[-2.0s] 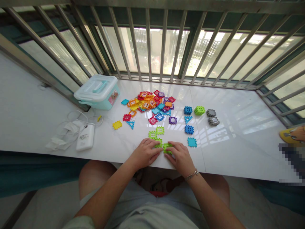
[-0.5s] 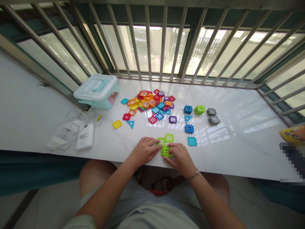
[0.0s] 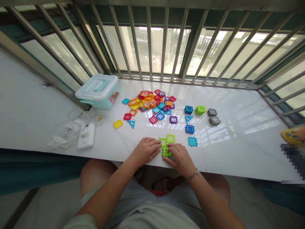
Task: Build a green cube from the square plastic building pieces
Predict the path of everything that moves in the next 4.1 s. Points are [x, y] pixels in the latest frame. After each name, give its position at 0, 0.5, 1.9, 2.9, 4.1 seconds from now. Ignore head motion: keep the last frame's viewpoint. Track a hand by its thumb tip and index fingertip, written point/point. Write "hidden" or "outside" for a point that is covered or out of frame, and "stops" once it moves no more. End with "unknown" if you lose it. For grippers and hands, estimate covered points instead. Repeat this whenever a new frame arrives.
green block of square building pieces: [167, 151] [167, 151] [168, 152] [168, 152] [173, 148]
green square building piece: [170, 138] [170, 138] [165, 136] [171, 142] [163, 141]
green square building piece: [163, 141] [163, 141] [159, 141] [162, 149] [163, 151]
right hand: [166, 157]/[167, 152] [165, 157]/[170, 155] [166, 157]/[174, 158] [167, 157]/[175, 160] [171, 151]/[179, 157]

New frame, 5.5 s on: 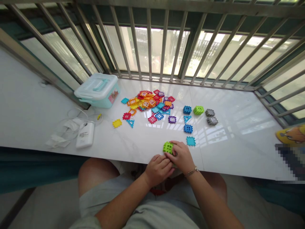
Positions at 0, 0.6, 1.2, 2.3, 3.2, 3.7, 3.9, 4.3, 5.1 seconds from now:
green block of square building pieces: [168, 148] [170, 146] [169, 146] [165, 142] stops
green square building piece: hidden [169, 163] [152, 146] hidden hidden hidden hidden hidden hidden
left hand: [173, 168]/[173, 165] [169, 170]/[169, 169] [146, 145]/[151, 141] [163, 147]/[164, 134] [162, 146]/[163, 137] [162, 146]/[163, 137] [162, 147]/[163, 137] [161, 147]/[163, 137] [163, 147]/[163, 134]
right hand: [168, 152]/[174, 155] [168, 150]/[176, 154] [168, 151]/[175, 155] [164, 146]/[172, 149] [164, 147]/[168, 147] [165, 146]/[168, 145] stops

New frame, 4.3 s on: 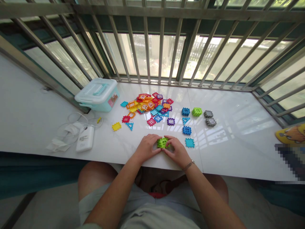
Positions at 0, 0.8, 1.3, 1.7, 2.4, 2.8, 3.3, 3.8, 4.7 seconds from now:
left hand: [160, 149]/[162, 139] [162, 149]/[161, 136] [162, 150]/[162, 138] [162, 150]/[162, 140] [163, 151]/[162, 141] [161, 150]/[162, 141] [162, 152]/[161, 140] [162, 151]/[162, 140] [159, 150]/[160, 145]

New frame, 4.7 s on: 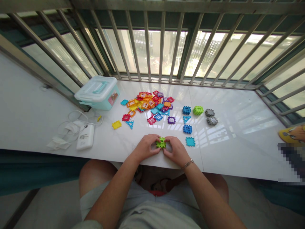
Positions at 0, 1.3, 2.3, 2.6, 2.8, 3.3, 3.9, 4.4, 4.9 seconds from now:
left hand: [159, 149]/[160, 143] [160, 148]/[159, 145] [163, 151]/[165, 140] [163, 151]/[164, 140] [162, 151]/[163, 140] [163, 151]/[163, 140] [162, 152]/[163, 140] [162, 151]/[165, 137] [161, 149]/[165, 135]

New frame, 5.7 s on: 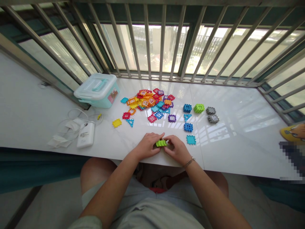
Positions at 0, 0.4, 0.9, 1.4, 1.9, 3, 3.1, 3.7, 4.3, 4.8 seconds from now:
left hand: [160, 148]/[166, 134] [159, 144]/[162, 137] [158, 144]/[164, 138] [157, 144]/[164, 139] [157, 143]/[163, 140] [157, 146]/[161, 142] [157, 145]/[161, 142] [159, 143]/[165, 136] [160, 143]/[165, 138] [160, 143]/[164, 140]
right hand: [166, 147]/[164, 141] [163, 147]/[166, 142] [163, 148]/[166, 143] [163, 147]/[166, 144] [162, 149]/[166, 145] [161, 153]/[166, 147] [161, 153]/[167, 147] [162, 150]/[167, 147] [162, 150]/[166, 138] [162, 150]/[162, 140]

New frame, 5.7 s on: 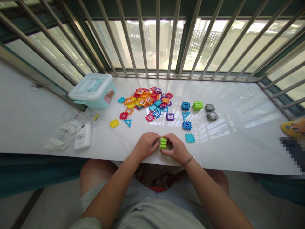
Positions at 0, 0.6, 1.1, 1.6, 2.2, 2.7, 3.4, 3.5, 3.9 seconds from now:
left hand: [158, 142]/[161, 138] [165, 148]/[161, 141] [165, 145]/[162, 136] [165, 145]/[161, 136] [163, 143]/[162, 135] [163, 140]/[164, 142] [160, 142]/[164, 142] [159, 143]/[163, 142] [163, 140]/[163, 142]
right hand: [161, 149]/[161, 139] [163, 148]/[161, 139] [168, 145]/[162, 138] [167, 145]/[161, 137] [164, 146]/[161, 137] [161, 149]/[161, 139] stops

